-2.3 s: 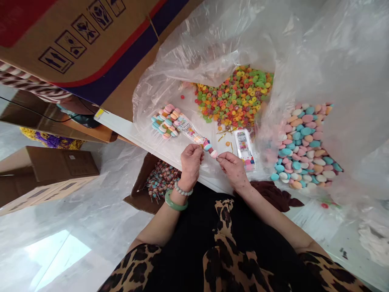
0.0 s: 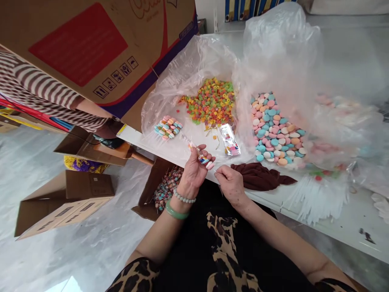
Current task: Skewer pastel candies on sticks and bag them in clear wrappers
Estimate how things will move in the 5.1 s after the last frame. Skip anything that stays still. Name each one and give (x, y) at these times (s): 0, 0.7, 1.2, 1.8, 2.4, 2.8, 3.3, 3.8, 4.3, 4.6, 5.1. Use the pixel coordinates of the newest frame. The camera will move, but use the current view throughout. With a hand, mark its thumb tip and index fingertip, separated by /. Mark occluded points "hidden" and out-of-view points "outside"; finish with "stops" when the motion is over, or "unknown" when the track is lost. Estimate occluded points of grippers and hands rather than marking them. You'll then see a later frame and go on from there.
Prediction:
pastel candy skewer: (202, 158) (204, 158) (207, 158) (211, 156) (210, 160) (204, 158) (208, 155) (204, 156) (207, 155) stops
clear printed wrapper: (194, 149) (192, 149) (195, 146) (203, 144) (196, 148) (189, 146) (197, 144) (195, 151) (200, 145) (204, 145) (205, 147)
left hand: (194, 144)/(204, 147) (202, 154)/(201, 164) (206, 157)/(208, 158) (219, 166)/(217, 156) (217, 159)/(219, 153) (202, 148)/(208, 154) (203, 154)/(203, 158) (209, 163)/(207, 167) (211, 160)/(205, 154) (213, 161)/(207, 156) (212, 158)/(209, 163)
right hand: (217, 173)/(218, 180) (223, 172)/(221, 179) (221, 172)/(220, 178) (215, 162)/(219, 168) (217, 162)/(217, 168) (215, 169)/(215, 175) (217, 166)/(217, 169) (218, 168)/(217, 172) (216, 168)/(215, 173) (215, 162)/(216, 164) (214, 163)/(215, 166)

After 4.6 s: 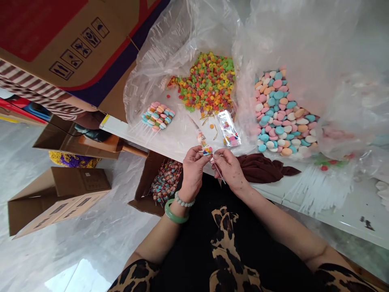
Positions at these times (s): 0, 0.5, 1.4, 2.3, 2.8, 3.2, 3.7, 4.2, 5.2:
pastel candy skewer: (205, 148) (207, 149) (206, 149) (203, 150) (196, 150) (196, 147) (201, 141) (199, 150) (204, 149)
clear printed wrapper: (200, 136) (201, 139) (195, 140) (189, 140) (183, 139) (186, 139) (196, 135) (190, 139) (198, 144)
left hand: (211, 155)/(204, 149) (210, 152)/(207, 157) (207, 152)/(206, 154) (207, 150)/(207, 144) (196, 143)/(201, 144) (189, 141)/(195, 144) (198, 145)/(203, 146) (196, 142)/(202, 143) (209, 157)/(209, 163)
right hand: (214, 156)/(215, 158) (212, 156)/(213, 160) (211, 158)/(212, 157) (213, 158)/(212, 154) (207, 163)/(206, 168) (213, 163)/(211, 166) (217, 160)/(214, 162) (211, 162)/(209, 165) (217, 156)/(213, 160)

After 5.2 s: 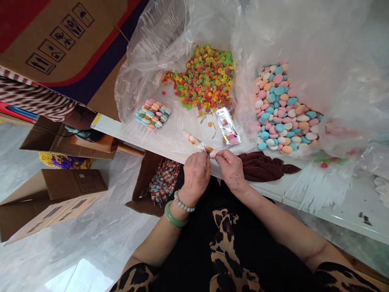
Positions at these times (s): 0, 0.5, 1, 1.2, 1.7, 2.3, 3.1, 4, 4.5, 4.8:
pastel candy skewer: (202, 148) (195, 146) (195, 144) (196, 145) (199, 148) (198, 143) (194, 150) (200, 140) (196, 143) (197, 143)
clear printed wrapper: (196, 143) (189, 142) (187, 137) (188, 139) (192, 147) (194, 140) (189, 148) (197, 137) (192, 138) (193, 141)
left hand: (208, 156)/(208, 163) (210, 158)/(209, 167) (191, 139)/(198, 137) (193, 139)/(198, 141) (198, 146)/(202, 147) (204, 153)/(205, 152) (200, 153)/(201, 158) (204, 151)/(205, 154) (204, 151)/(207, 150) (209, 155)/(203, 154)
right hand: (216, 155)/(212, 159) (212, 155)/(213, 161) (206, 154)/(209, 160) (205, 160)/(206, 162) (209, 152)/(212, 159) (208, 149)/(213, 160) (205, 156)/(212, 164) (213, 151)/(212, 155) (209, 157)/(207, 162) (213, 155)/(213, 162)

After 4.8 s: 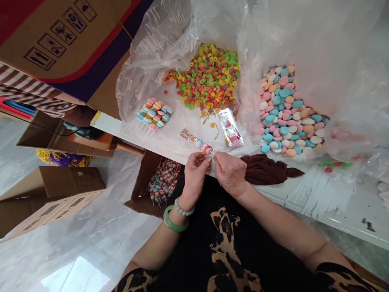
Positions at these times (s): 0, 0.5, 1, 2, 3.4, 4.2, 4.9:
pastel candy skewer: (199, 144) (198, 148) (191, 148) (188, 145) (186, 146) (178, 149) (184, 138)
clear printed wrapper: (196, 142) (196, 146) (189, 147) (186, 143) (185, 145) (176, 148) (185, 136)
left hand: (212, 157)/(206, 156) (203, 157)/(204, 162) (206, 153)/(209, 155) (206, 151)/(204, 154) (203, 153)/(209, 162) (195, 157)/(201, 162) (183, 148)/(184, 157)
right hand: (216, 157)/(215, 164) (215, 162)/(214, 168) (213, 160)/(208, 162) (210, 164)/(207, 167) (199, 162)/(207, 172) (198, 157)/(201, 159) (220, 133)/(216, 137)

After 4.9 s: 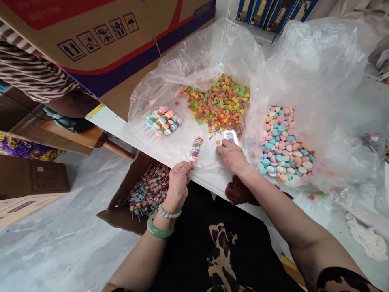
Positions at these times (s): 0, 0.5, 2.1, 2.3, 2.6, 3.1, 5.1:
pastel candy skewer: (195, 151) (206, 149) (243, 185) (237, 214) (210, 148) (208, 182) hidden
clear printed wrapper: (196, 149) (206, 147) (244, 185) (239, 215) (211, 147) (209, 182) hidden
gold twist tie: (219, 144) (200, 163) hidden hidden (209, 165) (209, 182) hidden
left hand: (193, 160)/(191, 169) (202, 162)/(199, 170) (218, 188)/(219, 192) (216, 197)/(209, 199) (206, 171)/(208, 168) (210, 192)/(211, 190) unknown
right hand: (225, 150)/(220, 154) (204, 162)/(200, 166) unknown

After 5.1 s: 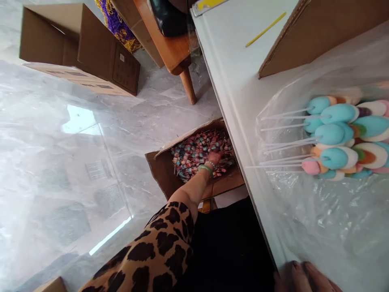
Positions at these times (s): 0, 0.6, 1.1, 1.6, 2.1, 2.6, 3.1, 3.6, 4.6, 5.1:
clear printed wrapper: hidden hidden hidden outside outside outside outside (231, 208) hidden (381, 291)

